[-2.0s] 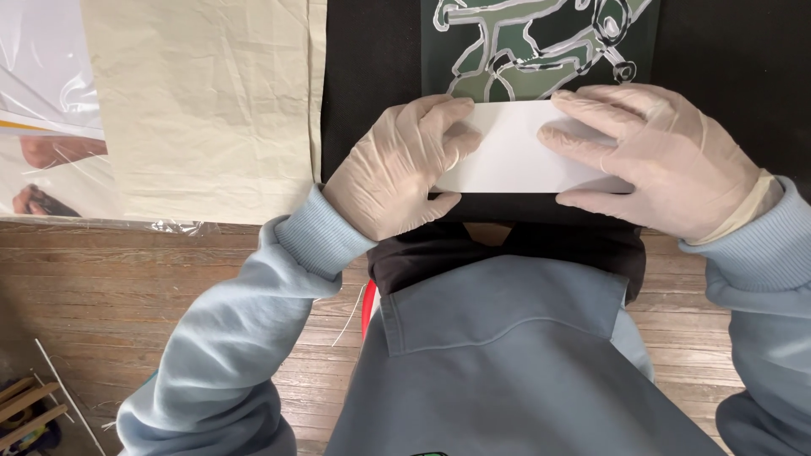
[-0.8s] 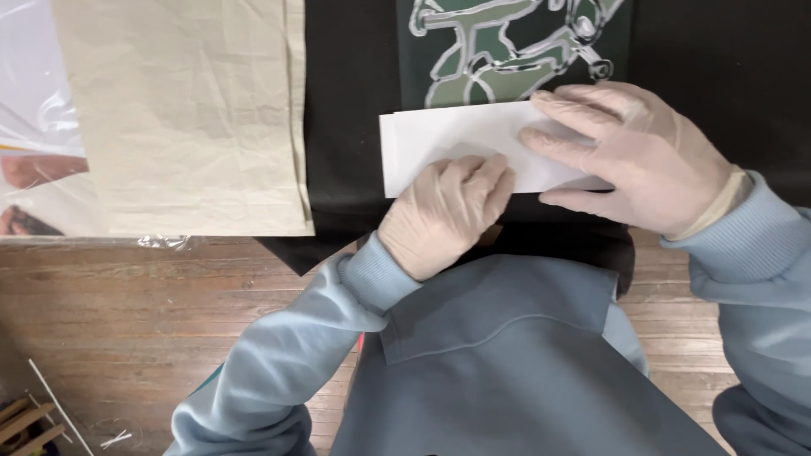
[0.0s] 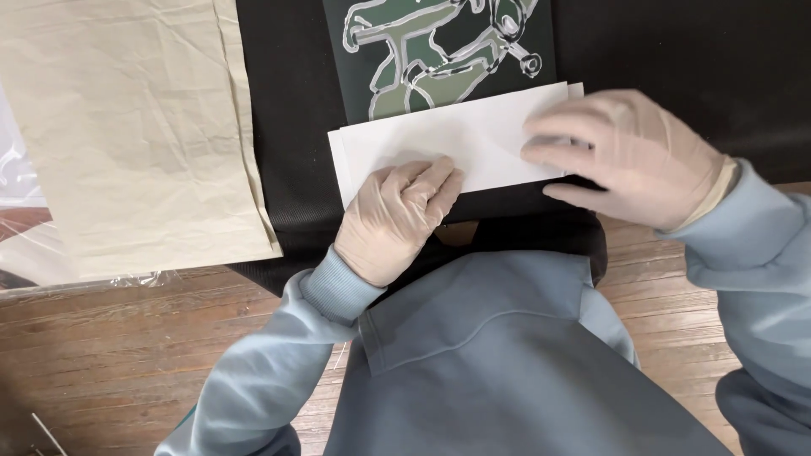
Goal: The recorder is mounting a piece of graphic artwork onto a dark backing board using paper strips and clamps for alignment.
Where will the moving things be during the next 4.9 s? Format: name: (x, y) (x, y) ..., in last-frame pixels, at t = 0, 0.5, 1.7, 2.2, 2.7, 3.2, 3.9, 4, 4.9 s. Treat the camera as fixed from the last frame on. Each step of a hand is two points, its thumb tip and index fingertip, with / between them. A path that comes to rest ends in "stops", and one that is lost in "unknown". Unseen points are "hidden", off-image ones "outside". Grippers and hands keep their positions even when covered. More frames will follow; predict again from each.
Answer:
left hand: (427, 193)/(455, 167) (433, 203)/(438, 158) (426, 202)/(446, 157) (415, 184)/(446, 158) (416, 182)/(439, 164) (417, 183)/(439, 159) (405, 250)/(382, 222) (394, 254)/(366, 218) (363, 241)/(337, 215)
right hand: (551, 194)/(530, 151) (523, 105)/(503, 78) unknown

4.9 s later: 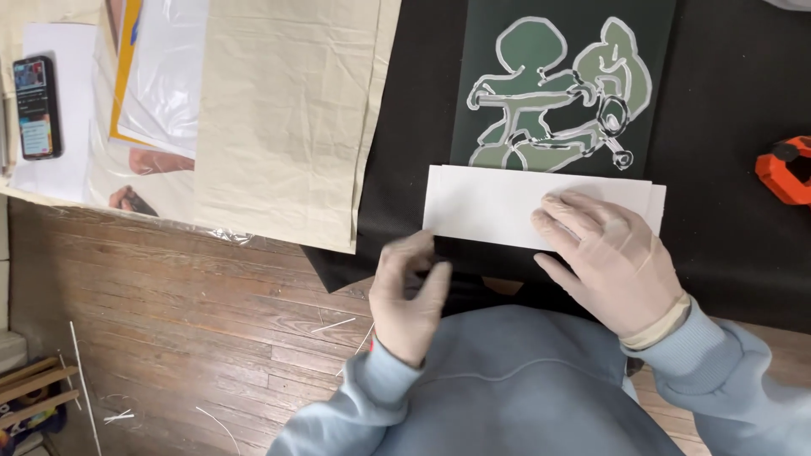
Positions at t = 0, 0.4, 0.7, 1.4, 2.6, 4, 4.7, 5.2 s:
dark green artwork print: (561, 91) (561, 91) (561, 91) (561, 91) (561, 91) (541, 106) (547, 112) (547, 115)
orange spring clamp: (788, 172) (788, 172) (788, 172) (788, 172) (788, 172) (661, 371) (637, 375) (599, 313)
left hand: (441, 260)/(426, 232) (457, 216)/(440, 143) (454, 229)/(448, 134) (443, 248)/(431, 165) (488, 229)/(502, 241) (532, 229)/(530, 229) (536, 239)/(534, 236) (537, 247)/(533, 242)
right hand: (545, 257)/(540, 215) (545, 256)/(540, 214) (547, 251)/(546, 210) (548, 251)/(546, 212) (548, 246)/(542, 205) (678, 419)/(679, 361) (614, 430)/(606, 368) (566, 361)/(569, 325)

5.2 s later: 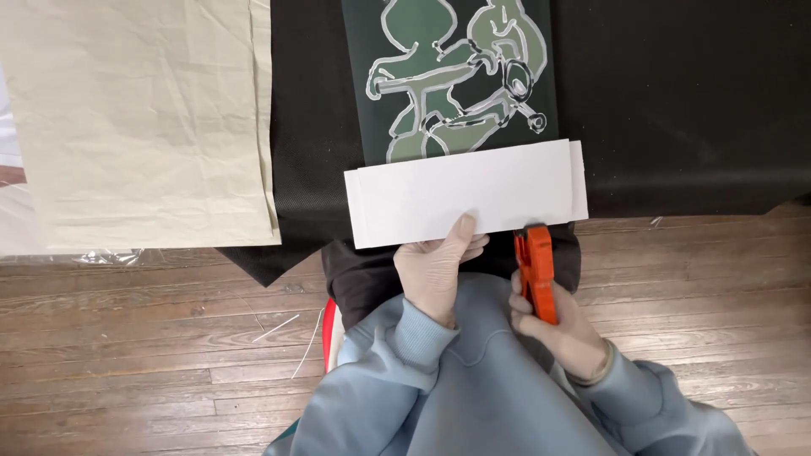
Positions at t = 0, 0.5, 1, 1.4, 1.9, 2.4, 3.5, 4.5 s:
white paper strip: (466, 194) (470, 195) (463, 199) (461, 206) (449, 206) (460, 196) stops
orange spring clamp: (537, 270) (539, 236) (526, 283) stops
left hand: (468, 219)/(463, 214) (468, 222)/(460, 214) (460, 226)/(456, 219) (458, 231)/(454, 221) (454, 237)/(452, 228) (375, 256)/(352, 214) (364, 246)/(356, 215) (352, 241)/(350, 211)
right hand: (515, 324)/(512, 289) (517, 283)/(513, 260) (541, 281)/(542, 242) (474, 257)/(459, 203) (468, 247)/(438, 196) (469, 241)/(440, 190) stops

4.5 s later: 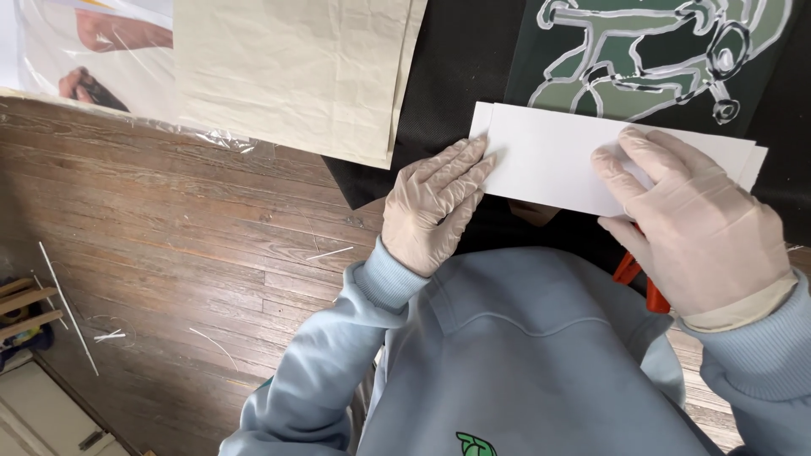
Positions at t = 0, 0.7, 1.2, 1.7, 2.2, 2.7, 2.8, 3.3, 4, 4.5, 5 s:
orange spring clamp: hidden outside outside (494, 253) (535, 231) (564, 205) (565, 203) (568, 266) stops
left hand: (480, 187)/(492, 154) outside outside (499, 285)/(493, 271) (533, 250)/(518, 241) (565, 232)/(542, 218) (567, 230)/(539, 216) (498, 193)/(494, 183) (478, 194)/(476, 199) (478, 241)/(469, 242) (674, 259)/(630, 216)
right hand: (613, 221)/(607, 155) (598, 230)/(613, 161) (623, 229)/(634, 140) (620, 219)/(635, 140) (631, 224)/(641, 149) (632, 224)/(635, 154) (631, 223)/(638, 153) (624, 245)/(635, 162) (655, 242)/(661, 142) (719, 293)/(704, 207) (755, 250)/(683, 217)

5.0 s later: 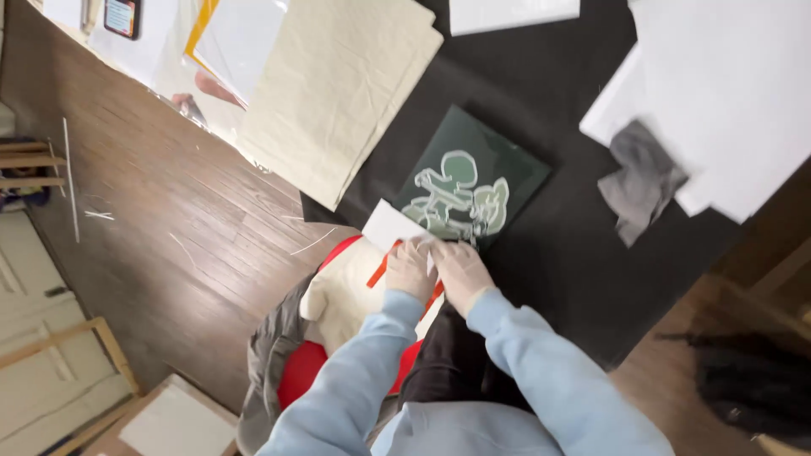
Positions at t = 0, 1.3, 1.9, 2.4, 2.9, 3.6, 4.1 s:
dark green artwork print: (469, 184) (469, 184) (478, 142) (460, 158) (443, 177) (429, 224) (429, 224)
glossy white paper sheet: (512, 13) (560, 26) (473, 141) (467, 151) (463, 146) (490, 124) (486, 137)
left hand: (435, 266)/(427, 244) (452, 252)/(436, 217) (441, 243)/(429, 207) (442, 244)/(429, 208) (443, 245)/(432, 213) stops
right hand: (443, 268)/(430, 249) (616, 38)/(611, 14) (538, 149)/(543, 139) (527, 160)/(533, 156) (520, 166)/(525, 156) (561, 125)/(573, 92) (488, 161)/(475, 127)

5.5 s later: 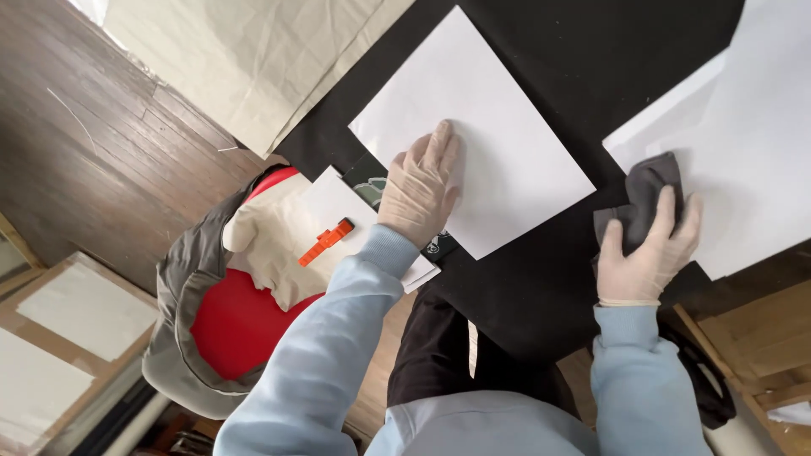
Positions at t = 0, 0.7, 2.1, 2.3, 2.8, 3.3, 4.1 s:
gray cloth: (644, 203) (479, 159) (435, 86) (489, 158) (429, 85) (520, 199) (501, 173)
left hand: (453, 193)/(452, 131) (449, 193)/(448, 132) (447, 192)/(445, 148) (449, 191)/(445, 147) stops
right hand: (613, 224)/(667, 191) (490, 185)/(472, 157) (460, 104)/(436, 81) (510, 180)/(479, 152) (456, 96)/(433, 78) (537, 211)/(507, 192) (520, 190)/(494, 165)

